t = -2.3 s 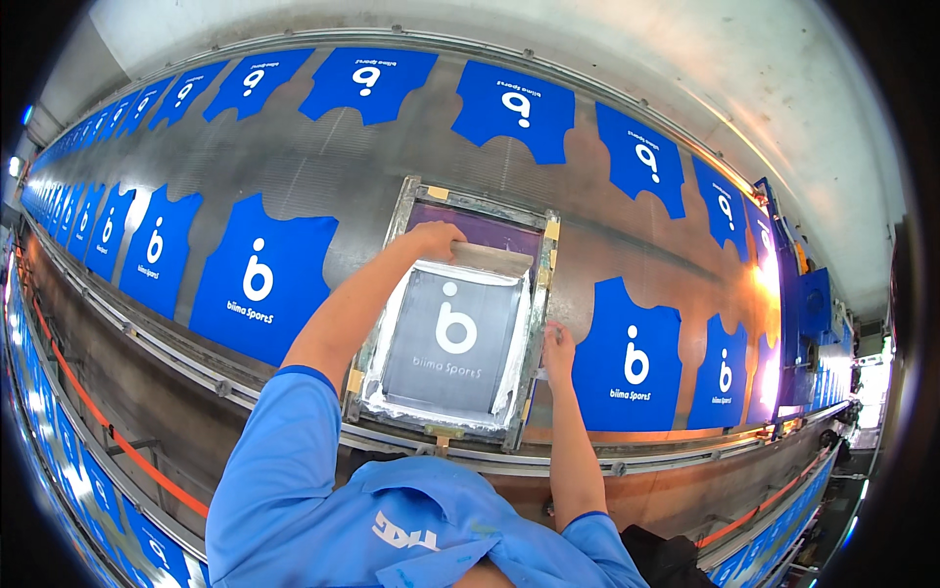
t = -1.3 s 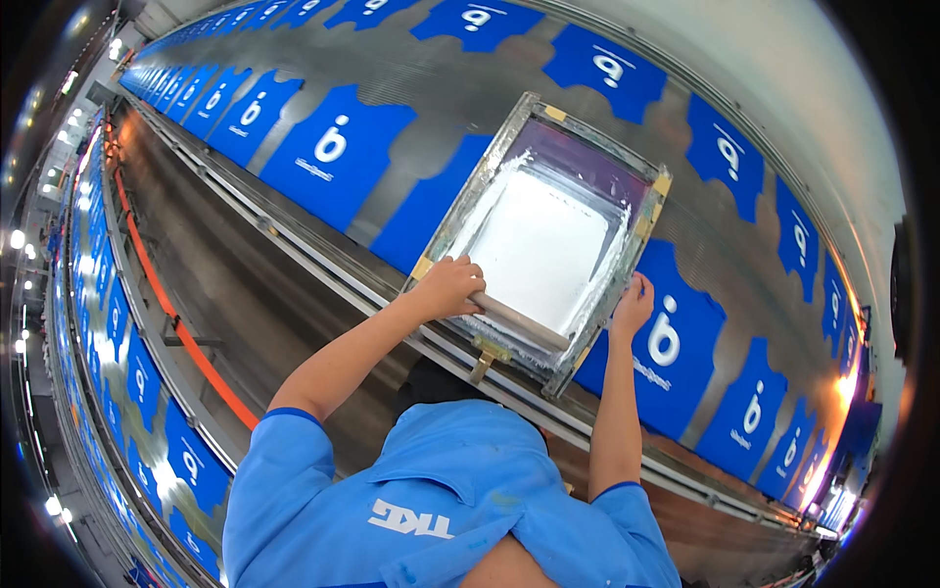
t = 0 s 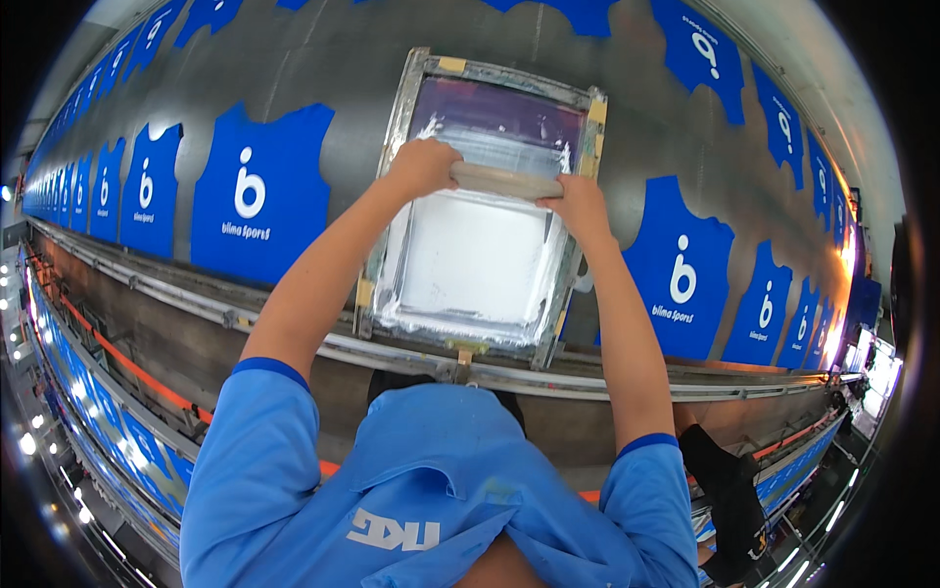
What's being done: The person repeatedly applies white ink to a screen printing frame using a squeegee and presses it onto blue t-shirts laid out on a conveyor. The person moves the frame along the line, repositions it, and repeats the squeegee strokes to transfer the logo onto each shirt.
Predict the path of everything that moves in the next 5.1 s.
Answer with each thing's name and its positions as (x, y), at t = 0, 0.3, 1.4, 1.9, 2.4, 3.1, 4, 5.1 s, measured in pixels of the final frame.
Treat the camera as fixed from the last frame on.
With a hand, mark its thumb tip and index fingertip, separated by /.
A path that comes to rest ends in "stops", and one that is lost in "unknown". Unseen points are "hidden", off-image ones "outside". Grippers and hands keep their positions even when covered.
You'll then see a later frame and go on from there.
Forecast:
wooden squeegee: (496, 181) (464, 307) (477, 263) (482, 252) (499, 182) (488, 237) (459, 319) (506, 149)
left hand: (455, 188)/(456, 171) (418, 298)/(430, 289) (425, 255)/(435, 246) (426, 246)/(438, 234) (447, 180)/(450, 170) (433, 233)/(442, 222) (403, 317)/(420, 307) (468, 158)/(485, 137)
right hand: (543, 205)/(557, 191) (519, 316)/(522, 303) (532, 278)/(536, 262) (539, 268)/(543, 250) (546, 204)/(557, 195) (540, 253)/(548, 238) (509, 339)/(513, 324) (586, 226)/(591, 220)

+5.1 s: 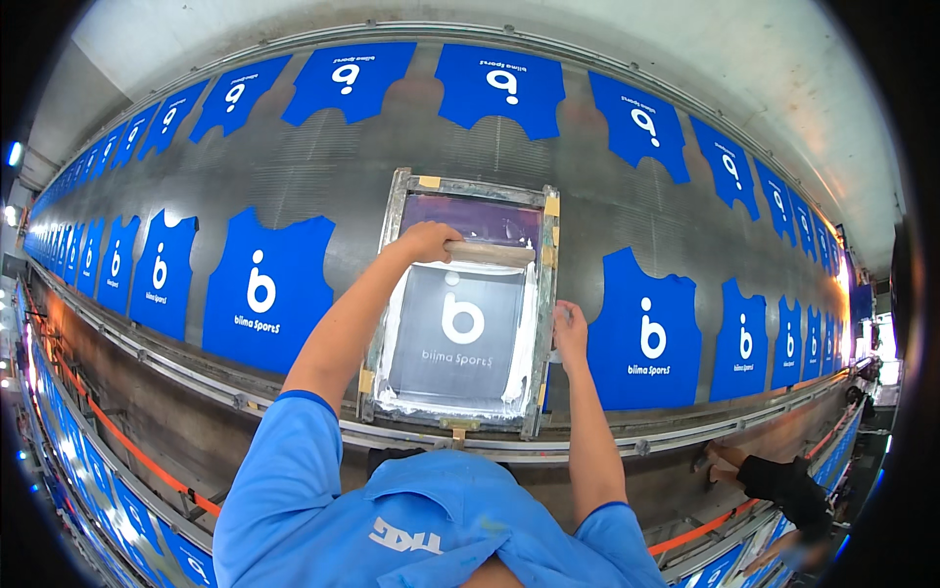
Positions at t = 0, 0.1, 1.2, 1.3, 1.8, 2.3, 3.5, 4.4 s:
metal screen printing frame: (463, 306) (464, 306) (273, 281) (270, 278) (278, 283) stops
wooden squeegee: (479, 253) (475, 275) (269, 373) (266, 367) (288, 227) (274, 315) (271, 304) (293, 229)
left hand: (448, 263)/(461, 244) (441, 285)/(457, 267) (239, 375)/(248, 362) (235, 370)/(242, 356) (264, 234)/(270, 222) (248, 313)/(254, 306) (244, 305)/(249, 299) (264, 237)/(269, 226)
right hand: (554, 310)/(558, 304) (556, 301)/(558, 297) (362, 278)/(363, 276) (362, 282)/(365, 280) (316, 235)/(323, 216) (305, 322)/(306, 315) (305, 311)/(307, 301) (318, 239)/(332, 231)

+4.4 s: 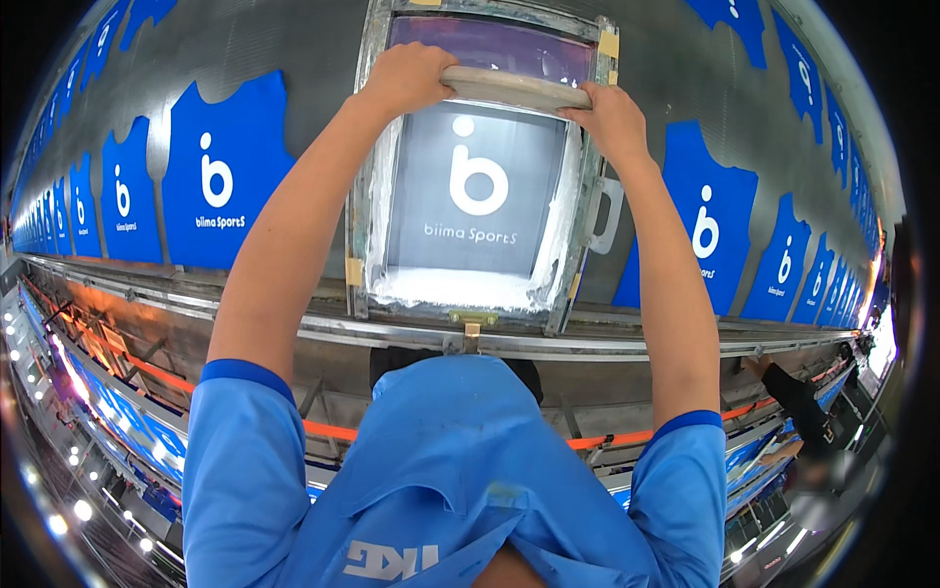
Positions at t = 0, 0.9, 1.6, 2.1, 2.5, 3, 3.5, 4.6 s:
metal screen printing frame: (480, 169) (480, 169) (478, 164) (483, 178) (370, 170) (223, 170) stops
wooden squeegee: (510, 90) (477, 249) (510, 92) (486, 263) (387, 291) (240, 278) (239, 103) (226, 270)
left hand: (450, 96)/(451, 78) (455, 266)/(420, 248) (467, 99)/(470, 76) (435, 277)/(465, 251) (344, 296)/(349, 281) (210, 286)/(215, 268) (206, 125)/(214, 105) (196, 272)/(202, 260)
right hand: (562, 112)/(579, 105) (507, 270)/(523, 249) (601, 185)/(607, 175) (615, 158)/(618, 148) (540, 135)/(536, 128) (329, 139)/(332, 135) (246, 110)/(259, 80) (269, 278)/(258, 260)

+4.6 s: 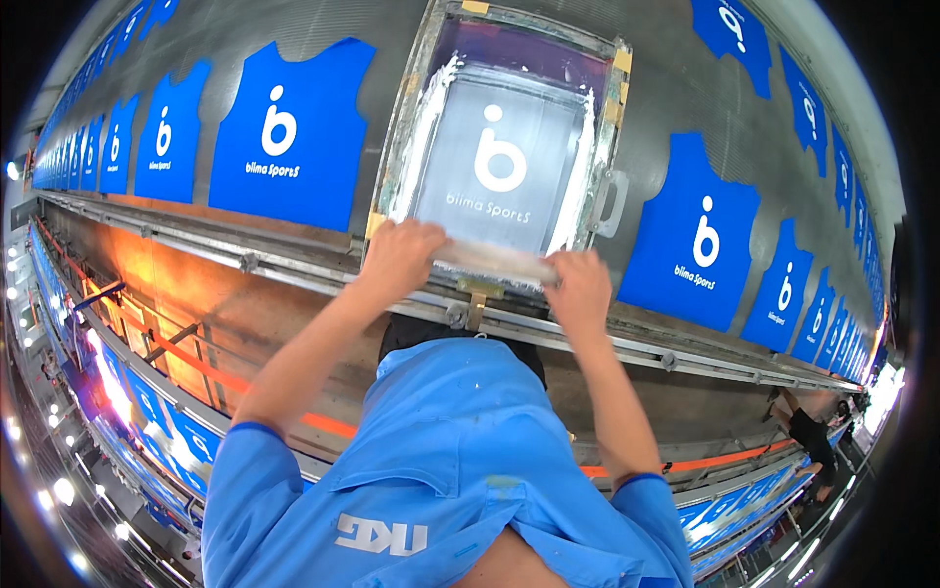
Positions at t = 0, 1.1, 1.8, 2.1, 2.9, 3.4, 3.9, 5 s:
metal screen printing frame: (502, 151) (502, 151) (502, 151) (502, 151) (502, 151) (502, 152) (486, 157) (295, 118)
wooden squeegee: (491, 262) (501, 221) (521, 130) (482, 258) (520, 160) (530, 107) (479, 278) (306, 74)
left hand: (428, 254)/(446, 241) (445, 213)/(454, 200) (471, 131)/(473, 111) (431, 249)/(441, 237) (495, 172)/(479, 141) (492, 114)/(504, 95) (430, 283)/(458, 264) (268, 91)/(271, 77)
right hand: (549, 282)/(550, 261) (553, 239)/(558, 222) (562, 151)/(579, 149) (533, 274)/(539, 259) (581, 166)/(585, 153) (615, 165)/(614, 164) (627, 148)/(623, 145) (351, 91)/(367, 74)

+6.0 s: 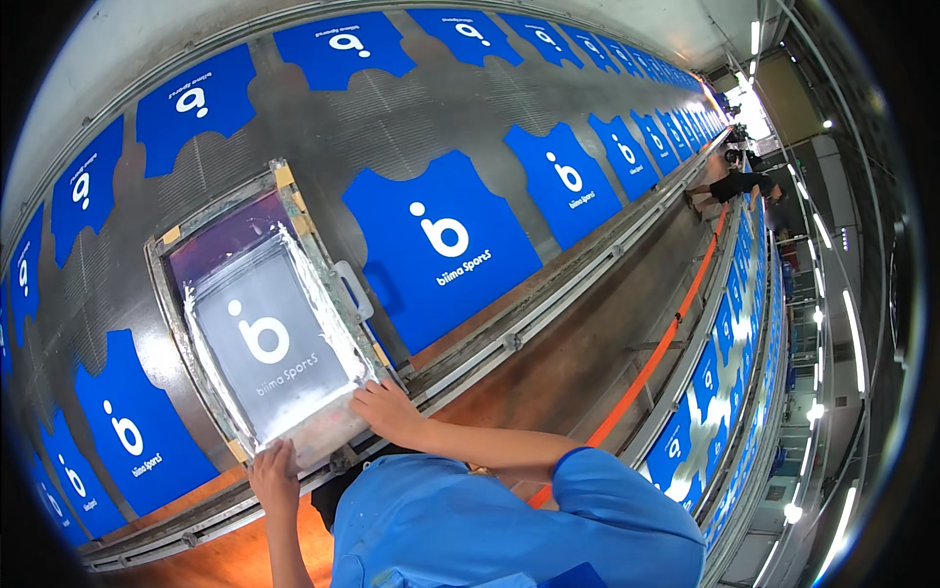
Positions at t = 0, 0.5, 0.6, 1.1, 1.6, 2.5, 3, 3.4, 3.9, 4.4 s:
wooden squeegee: (323, 431) (248, 261) (252, 270) (317, 411) (250, 249) (298, 353) (269, 280) (314, 398) (311, 377) (267, 284)
left hand: (285, 463)/(288, 444) (218, 293)/(213, 284) (224, 302)/(219, 294) (281, 443)/(282, 425) (220, 287)/(216, 270) (262, 389)/(262, 377) (237, 316)/(234, 308) (278, 424)/(279, 413) (305, 399)/(277, 398) (250, 303)/(235, 293)
right hand: (368, 410)/(362, 406) (286, 246)/(291, 231) (290, 257)/(292, 240) (367, 390)/(349, 378) (286, 240)/(295, 221) (339, 333)/(332, 319) (306, 268)/(310, 251) (356, 375)/(347, 365) (340, 379)/(342, 355) (358, 246)/(362, 233)

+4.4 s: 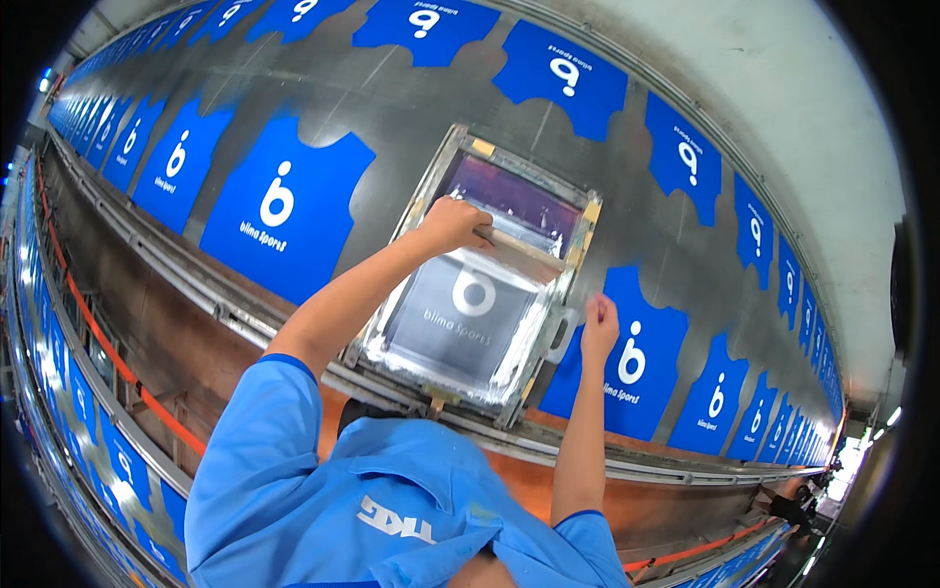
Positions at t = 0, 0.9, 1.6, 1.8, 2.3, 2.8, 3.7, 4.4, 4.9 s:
metal screen printing frame: (480, 276) (465, 286) (205, 162) (182, 162) (176, 157) stops
wooden squeegee: (511, 254) (443, 392) (185, 217) (163, 218) (153, 217) (204, 119) (150, 223) (209, 125) (154, 213)
left hand: (487, 251)/(482, 230) (399, 385)/(422, 374) (167, 220)/(169, 214) (149, 214)/(152, 209) (137, 216)/(145, 205) (188, 122)/(195, 116) (137, 218)/(145, 211) (191, 129)/(198, 122) (141, 212)/(148, 203)
right hand: (585, 301)/(593, 294) (600, 290)/(596, 287) (271, 153)/(276, 150) (234, 154)/(240, 151) (234, 158)/(240, 156) (212, 139)/(220, 116) (165, 239)/(165, 222) (218, 133)/(229, 127) (167, 229)/(165, 211)

